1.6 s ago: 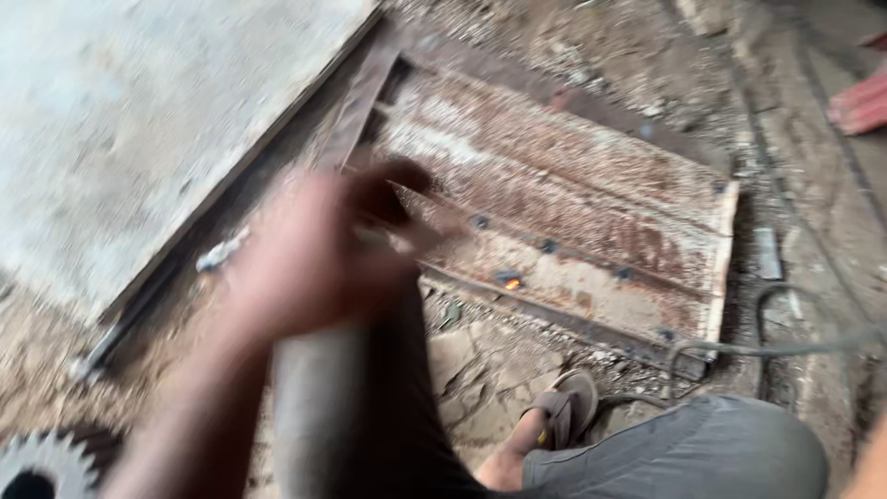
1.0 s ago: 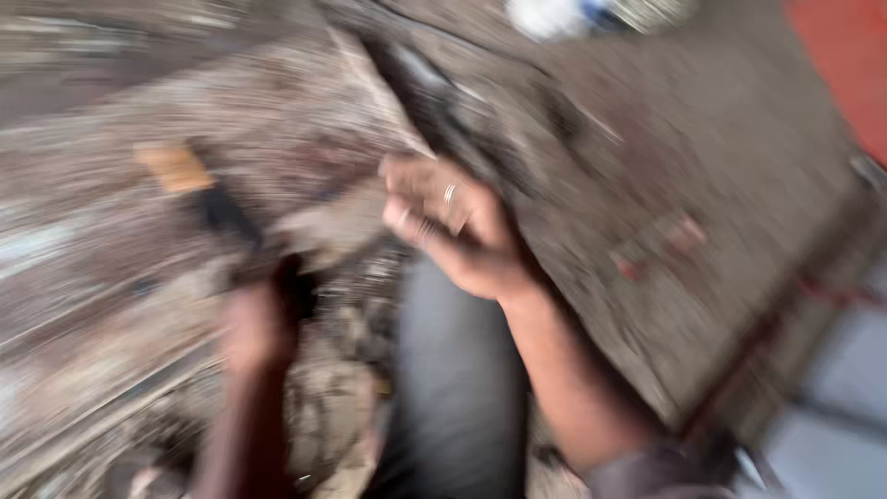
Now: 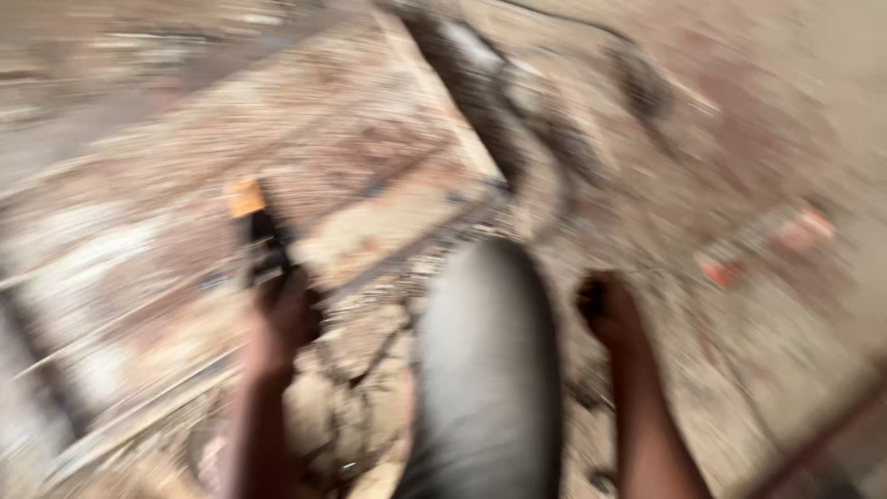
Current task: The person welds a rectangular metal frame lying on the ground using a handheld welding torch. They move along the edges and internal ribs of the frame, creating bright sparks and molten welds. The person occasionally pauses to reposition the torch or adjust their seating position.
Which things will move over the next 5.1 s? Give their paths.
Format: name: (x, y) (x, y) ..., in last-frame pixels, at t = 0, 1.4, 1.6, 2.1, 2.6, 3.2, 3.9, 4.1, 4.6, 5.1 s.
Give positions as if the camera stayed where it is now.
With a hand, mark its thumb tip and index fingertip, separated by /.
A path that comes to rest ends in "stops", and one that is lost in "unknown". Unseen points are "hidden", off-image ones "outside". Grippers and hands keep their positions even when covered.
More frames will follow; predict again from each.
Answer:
black and orange welding electrode holder with cable: (263, 244) (338, 186) (347, 184) (268, 248) (253, 266) (232, 275) (302, 178) (254, 186) (241, 205) (211, 217)
long thin welding rod: hidden (128, 138) (133, 169) outside hidden outside (182, 121) (207, 115) (202, 121) (184, 124)
left hand: (303, 270)/(303, 285) (138, 260)/(167, 259) (75, 274)/(106, 243) outside outside outside (69, 289)/(7, 257) (29, 301)/outside (77, 320)/(12, 302) (88, 347)/(35, 349)
right hand: (587, 276)/(593, 282) (339, 182)/(323, 206) (332, 243)/(320, 199) (275, 282)/(222, 265) (265, 305)/(237, 307) (243, 317)/(222, 315) (264, 157)/(276, 179) (208, 182)/(242, 204) (201, 207)/(254, 199) (161, 227)/(226, 210)

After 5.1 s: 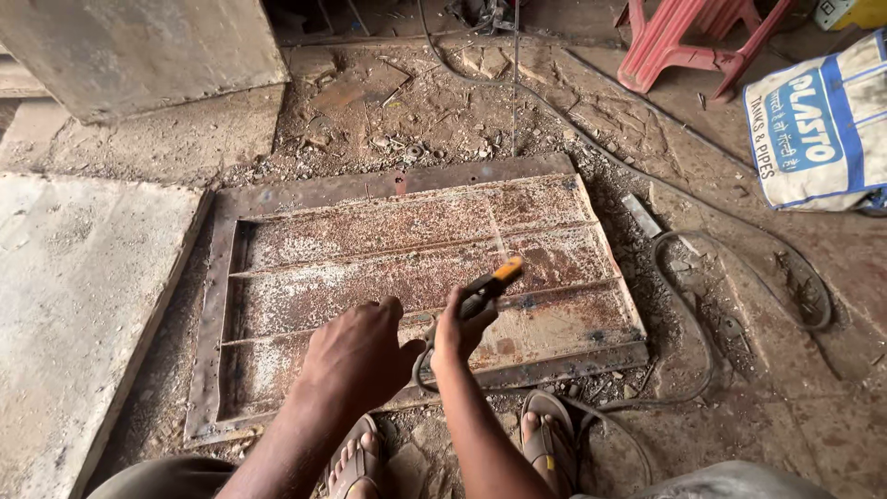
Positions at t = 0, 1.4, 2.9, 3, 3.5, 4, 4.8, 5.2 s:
black and orange welding electrode holder with cable: (480, 292) (464, 296) (446, 306) (446, 305) (444, 307) (450, 308) (454, 293) (455, 282)
long thin welding rod: (496, 229) (482, 235) (468, 232) (466, 234) (459, 231) (473, 233) (472, 220) (464, 213)
left hand: (416, 346)/(389, 333) (410, 356)/(385, 339) (413, 365)/(391, 335) (415, 364)/(394, 336) (416, 365)/(393, 337) (411, 367)/(390, 341) (402, 370)/(383, 344) (404, 372)/(385, 343)
right hand: (453, 287)/(487, 292) (440, 297)/(479, 299) (426, 304)/(455, 306) (425, 305)/(453, 306) (421, 305)/(452, 307) (421, 306)/(451, 310) (421, 303)/(471, 299) (414, 298)/(469, 291)

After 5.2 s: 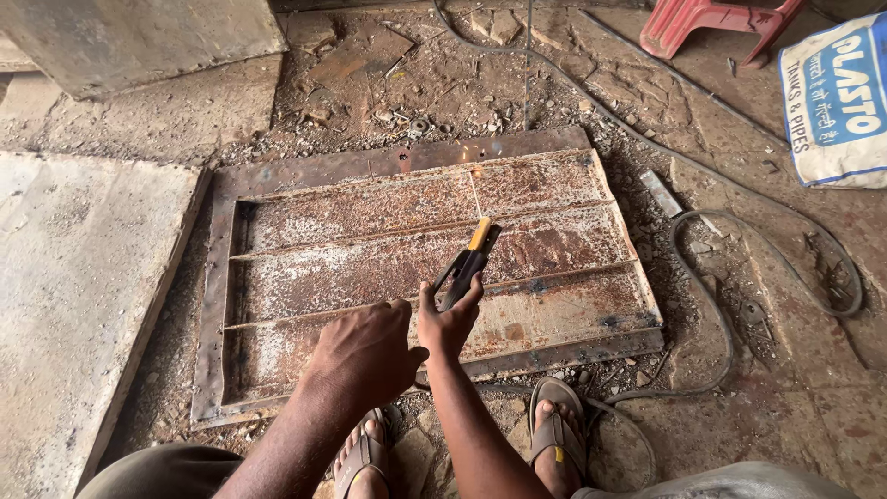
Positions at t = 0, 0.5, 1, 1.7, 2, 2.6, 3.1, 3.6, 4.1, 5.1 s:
black and orange welding electrode holder with cable: (467, 266) (473, 290) (471, 293) (474, 291) (475, 295) (472, 291) (485, 296) (457, 295) (459, 291) (465, 295)
long thin welding rod: (475, 194) (483, 215) (483, 216) (485, 215) (485, 218) (482, 215) (503, 220) (471, 215) (473, 215) (483, 217)
right hand: (425, 283)/(481, 275) (460, 288)/(480, 294) (461, 291)/(475, 295) (461, 289)/(481, 294) (465, 291)/(480, 297) (453, 292)/(478, 293) (466, 293)/(494, 297) (423, 299)/(462, 300) (427, 297)/(461, 297) (440, 295)/(470, 300)

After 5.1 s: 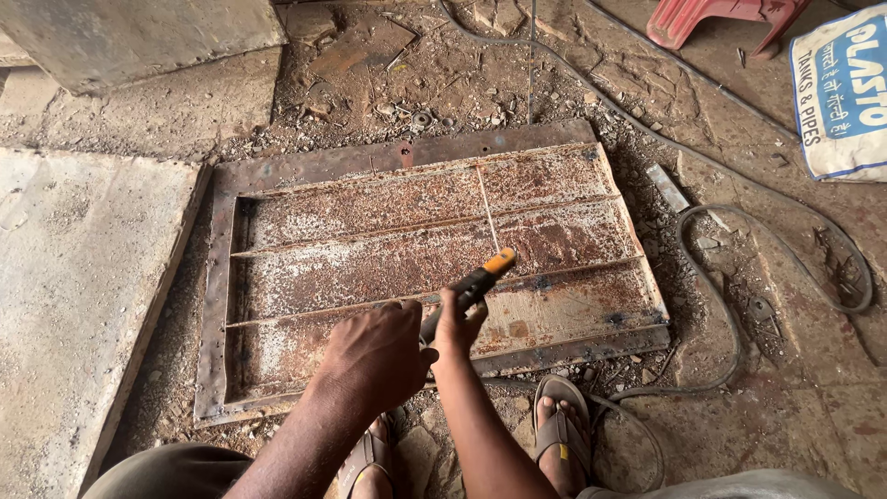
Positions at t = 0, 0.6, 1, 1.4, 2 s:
right hand: (445, 290)/(475, 295) (424, 285)/(473, 278) (449, 287)/(468, 290) (427, 288)/(471, 283) (425, 290)/(467, 283)

